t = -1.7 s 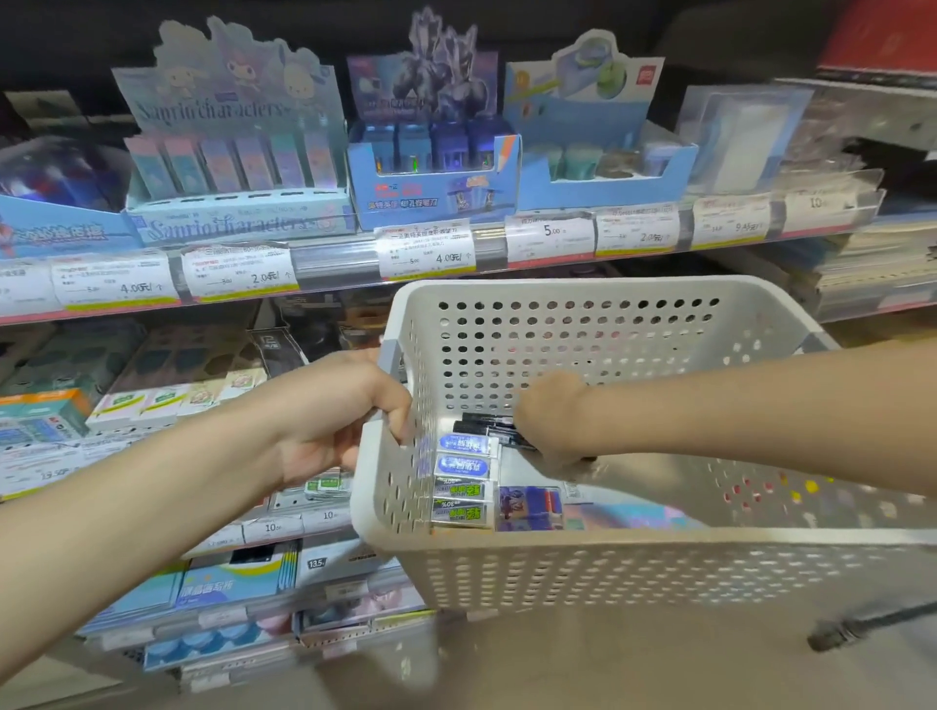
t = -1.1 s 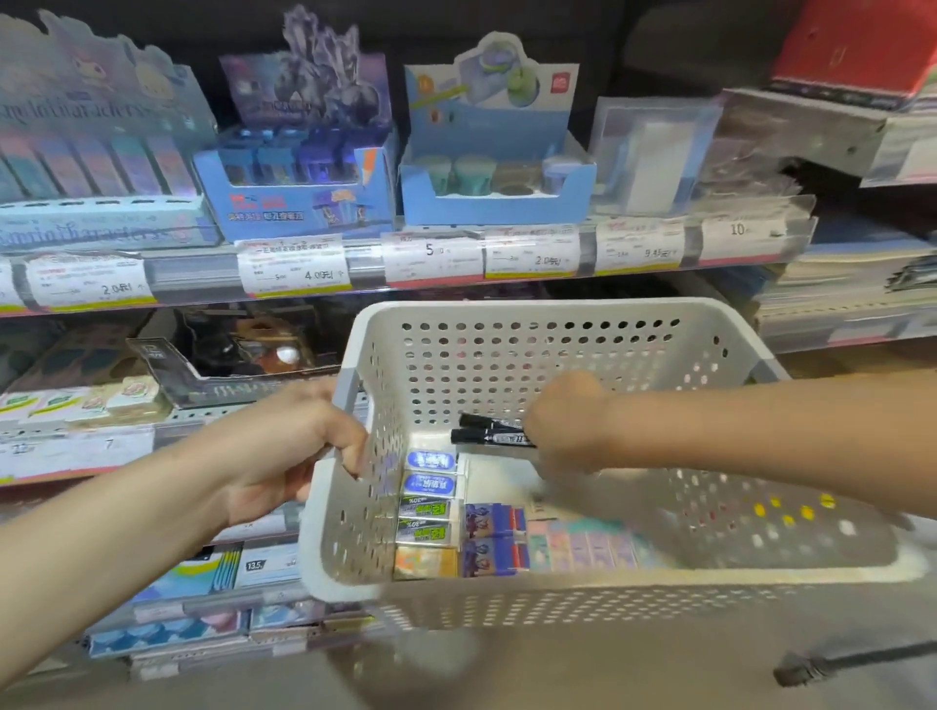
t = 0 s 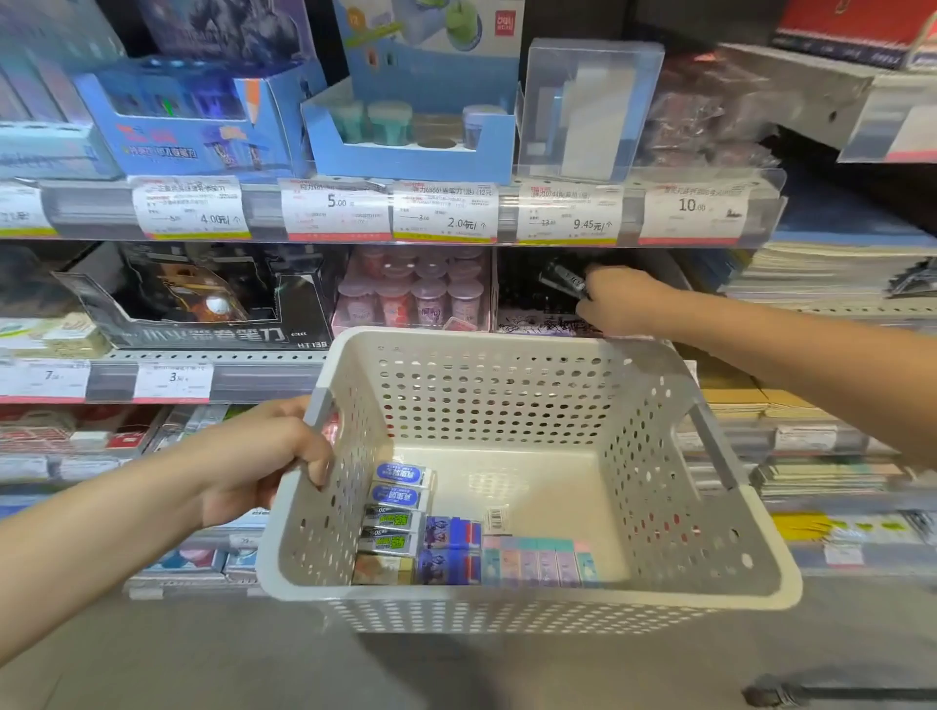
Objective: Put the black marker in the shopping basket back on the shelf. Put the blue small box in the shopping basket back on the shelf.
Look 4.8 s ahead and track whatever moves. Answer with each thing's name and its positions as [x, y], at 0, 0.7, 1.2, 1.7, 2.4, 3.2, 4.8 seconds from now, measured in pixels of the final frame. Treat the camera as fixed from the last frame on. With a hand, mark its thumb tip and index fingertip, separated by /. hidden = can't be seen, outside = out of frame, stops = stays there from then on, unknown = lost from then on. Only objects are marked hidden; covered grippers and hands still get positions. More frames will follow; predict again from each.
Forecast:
white perforated shopping basket: [512, 476] [495, 452] [492, 454] [502, 461] [441, 476] outside outside
small blue and white eraser boxes: [400, 486] [400, 486] [400, 486] [400, 486] [346, 464] [134, 510] [27, 446]
left hand: [312, 498]/[363, 448] [292, 466]/[349, 432] [287, 469]/[346, 424] [290, 482]/[345, 434] [143, 537]/[226, 468] outside outside
right hand: [582, 302]/[594, 300] [544, 270]/[552, 254] unknown

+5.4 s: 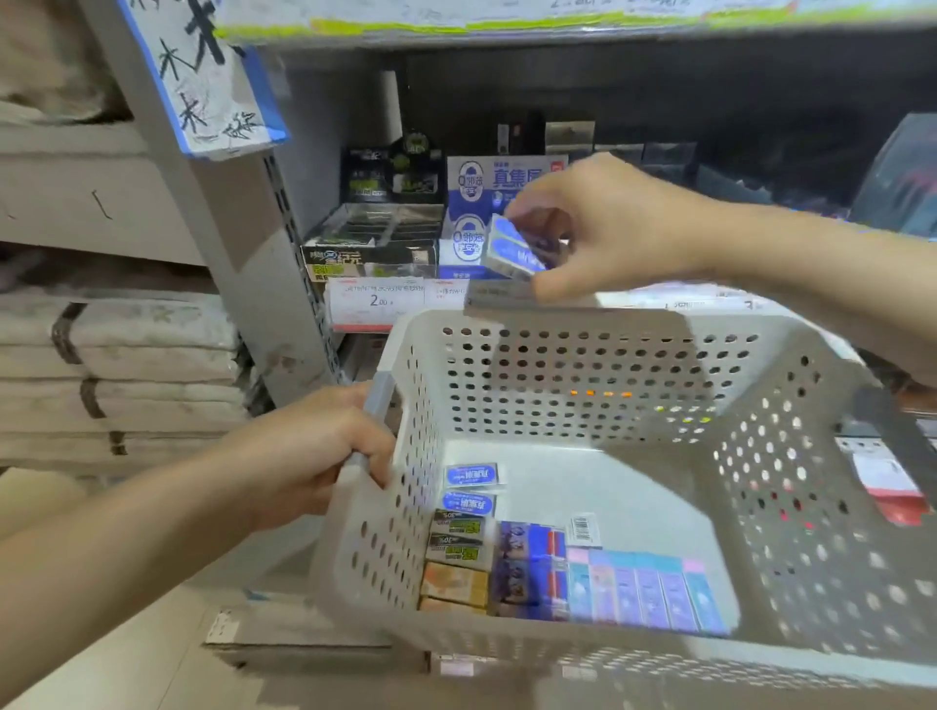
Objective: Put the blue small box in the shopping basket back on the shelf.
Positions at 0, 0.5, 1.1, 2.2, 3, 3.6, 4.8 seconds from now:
white perforated shopping basket: [622, 490] [591, 463] [592, 459] [628, 483] [635, 496] [601, 467] [608, 466]
small blue and white eraser boxes: [515, 249] [496, 209] [503, 222] hidden hidden hidden hidden
small blue and white eraser boxes: [470, 489] [470, 489] [470, 489] [470, 489] [476, 500] [510, 212] [552, 213]
left hand: [381, 502]/[446, 428] [374, 475]/[424, 409] [372, 475]/[423, 417] [389, 506]/[437, 433] [395, 517]/[449, 443] [373, 499]/[423, 435] [370, 502]/[423, 439]
right hand: [532, 284]/[543, 259] [492, 228]/[493, 222] [502, 226]/[495, 222] [468, 476]/[465, 450] [487, 501]/[484, 472] [516, 239]/[534, 220] [530, 201]/[525, 203]

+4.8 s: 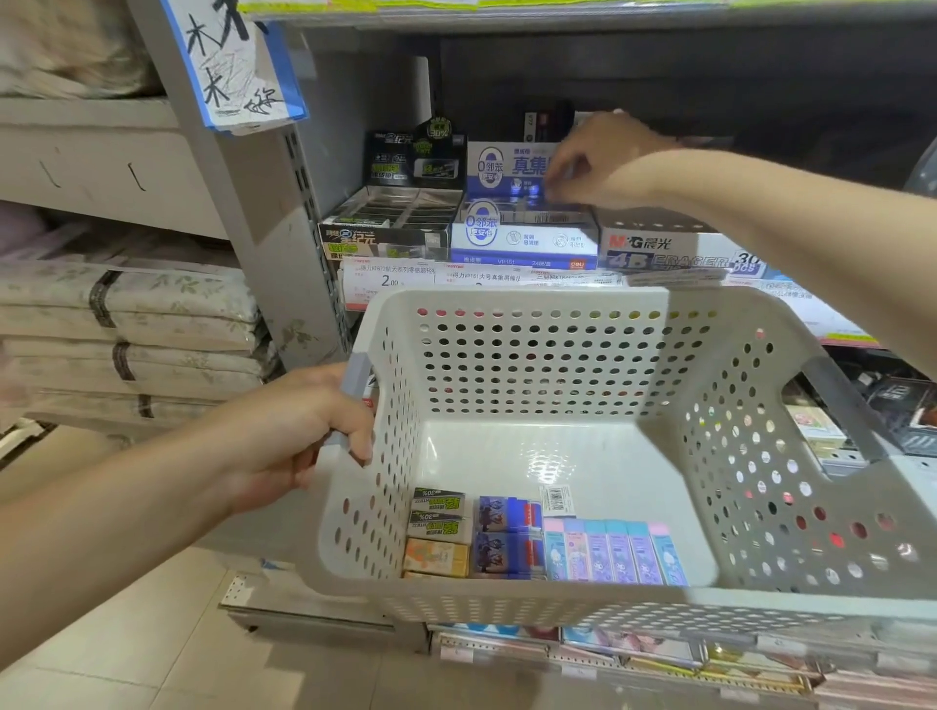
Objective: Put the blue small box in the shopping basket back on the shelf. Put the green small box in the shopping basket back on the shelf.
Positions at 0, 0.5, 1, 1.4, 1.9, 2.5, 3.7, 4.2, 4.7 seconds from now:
white perforated shopping basket: [600, 454] [612, 463] [604, 459] [531, 453] [494, 452] [485, 446] [515, 458] [553, 459] [554, 468]
small green and black eraser boxes: [438, 514] [438, 514] [422, 503] [369, 188] [406, 194] [399, 210] hidden hidden hidden
small green and black eraser boxes: hidden hidden hidden [371, 519] [371, 519] [371, 519] [371, 519] [371, 519] [395, 536]
left hand: [361, 469]/[419, 415] [368, 470]/[422, 408] [347, 484]/[410, 418] [275, 487]/[351, 416] [255, 474]/[325, 413] [248, 468]/[316, 411] [275, 467]/[334, 416] [304, 477]/[357, 421] [309, 489]/[364, 431]
right hand: [548, 187]/[543, 191] [449, 554]/[435, 492] [447, 522]/[452, 476] [406, 222]/[399, 183] [403, 204]/[417, 195] [428, 213]/[398, 200] [370, 212]/[364, 237] [389, 521]/[387, 490] [393, 534]/[391, 491]

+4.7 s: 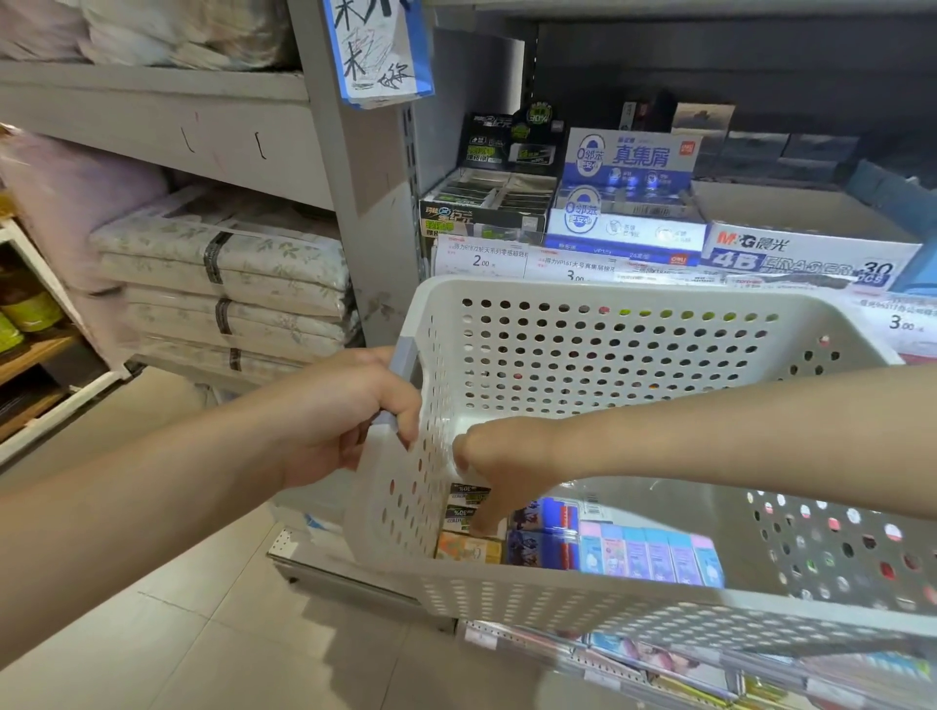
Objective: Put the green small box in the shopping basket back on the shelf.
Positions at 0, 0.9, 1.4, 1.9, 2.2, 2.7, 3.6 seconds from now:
white perforated shopping basket: [644, 461] [625, 464] [608, 453] [590, 441] [589, 440] [591, 442] [595, 452]
small green and black eraser boxes: [468, 507] [471, 358] [522, 166] [509, 185] [512, 186] [517, 196] [515, 199]
left hand: [406, 448]/[450, 402] [384, 452]/[435, 399] [379, 446]/[432, 395] [366, 437]/[426, 389] [367, 434]/[425, 387] [367, 440]/[426, 393] [364, 451]/[424, 399]
right hand: [463, 506]/[461, 466] [459, 364]/[457, 360] [487, 156]/[502, 159] [524, 176]/[493, 171] [532, 204]/[499, 190] [499, 197]/[525, 191] [504, 188]/[492, 170]

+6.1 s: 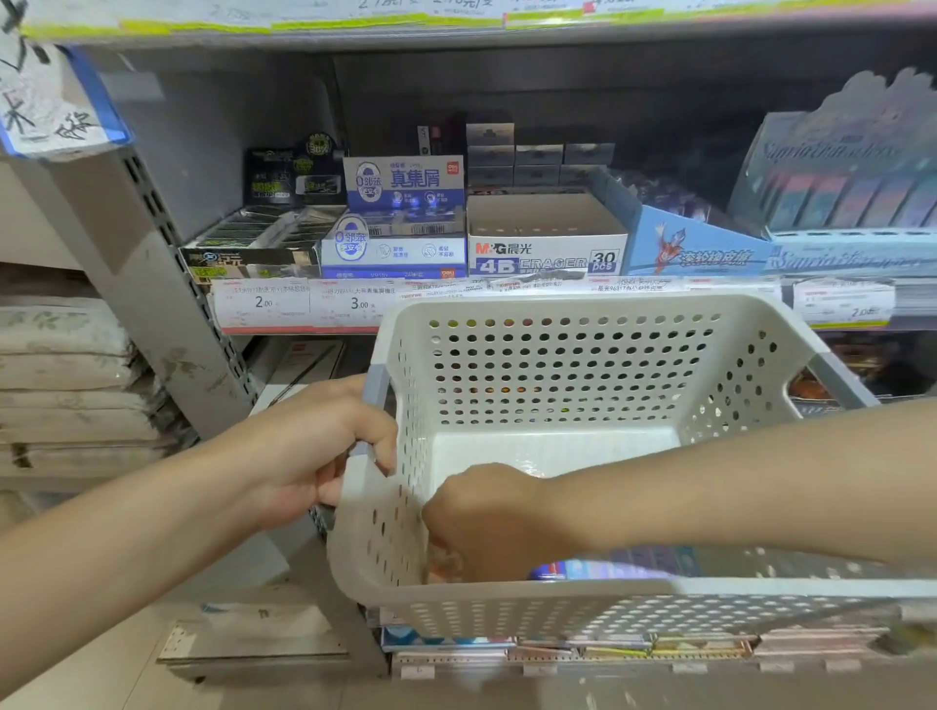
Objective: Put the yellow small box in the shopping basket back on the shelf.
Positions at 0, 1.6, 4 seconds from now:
white perforated shopping basket: [608, 461] [568, 447] [583, 455]
small yellow eraser boxes: [444, 558] [491, 222] [492, 226]
small yellow eraser boxes: hidden [430, 555] [414, 523]
left hand: [386, 489]/[431, 415] [355, 482]/[404, 423] [352, 475]/[408, 412]
right hand: [443, 553]/[473, 538] [507, 232]/[492, 222] [412, 547]/[451, 516]

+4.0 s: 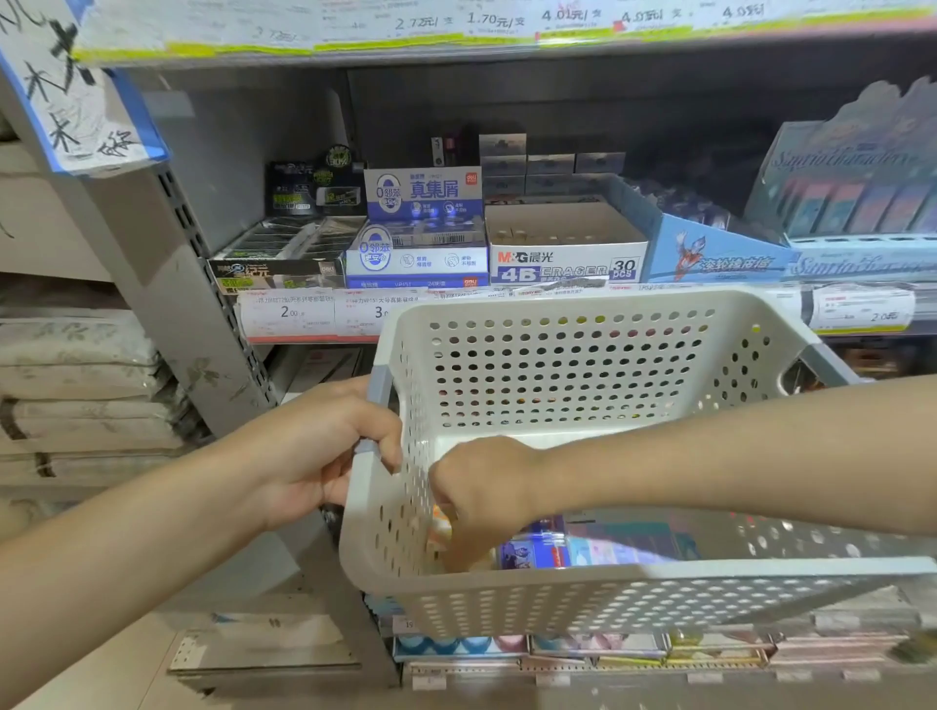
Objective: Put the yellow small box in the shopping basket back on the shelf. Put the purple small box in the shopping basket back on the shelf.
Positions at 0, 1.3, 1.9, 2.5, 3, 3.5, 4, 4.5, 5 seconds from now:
white perforated shopping basket: [615, 461] [591, 461] [589, 463] [653, 466] [762, 456] [810, 456] [792, 450] [815, 449] [894, 438]
small yellow eraser boxes: [442, 530] [551, 230] [548, 231] [551, 234] [551, 234] [551, 234] hidden hidden hidden
small purple box: [539, 526] [539, 526] [539, 526] [539, 526] [647, 520] [671, 512] [904, 184] [790, 214] [788, 213]
left hand: [391, 482]/[435, 420] [381, 487]/[422, 436] [385, 490]/[431, 441] [448, 495]/[477, 437] [557, 469]/[582, 425] [606, 470]/[635, 428] [601, 464]/[591, 412] [613, 453]/[623, 411] [692, 453]/[689, 406]
right hand: [438, 554]/[477, 523] [545, 238]/[575, 233] [564, 233]/[540, 235] [571, 404]/[588, 416] [629, 535]/[636, 506] [667, 509]/[649, 497] [808, 172]/[806, 185] [726, 230]/[717, 221] [728, 232]/[717, 219]

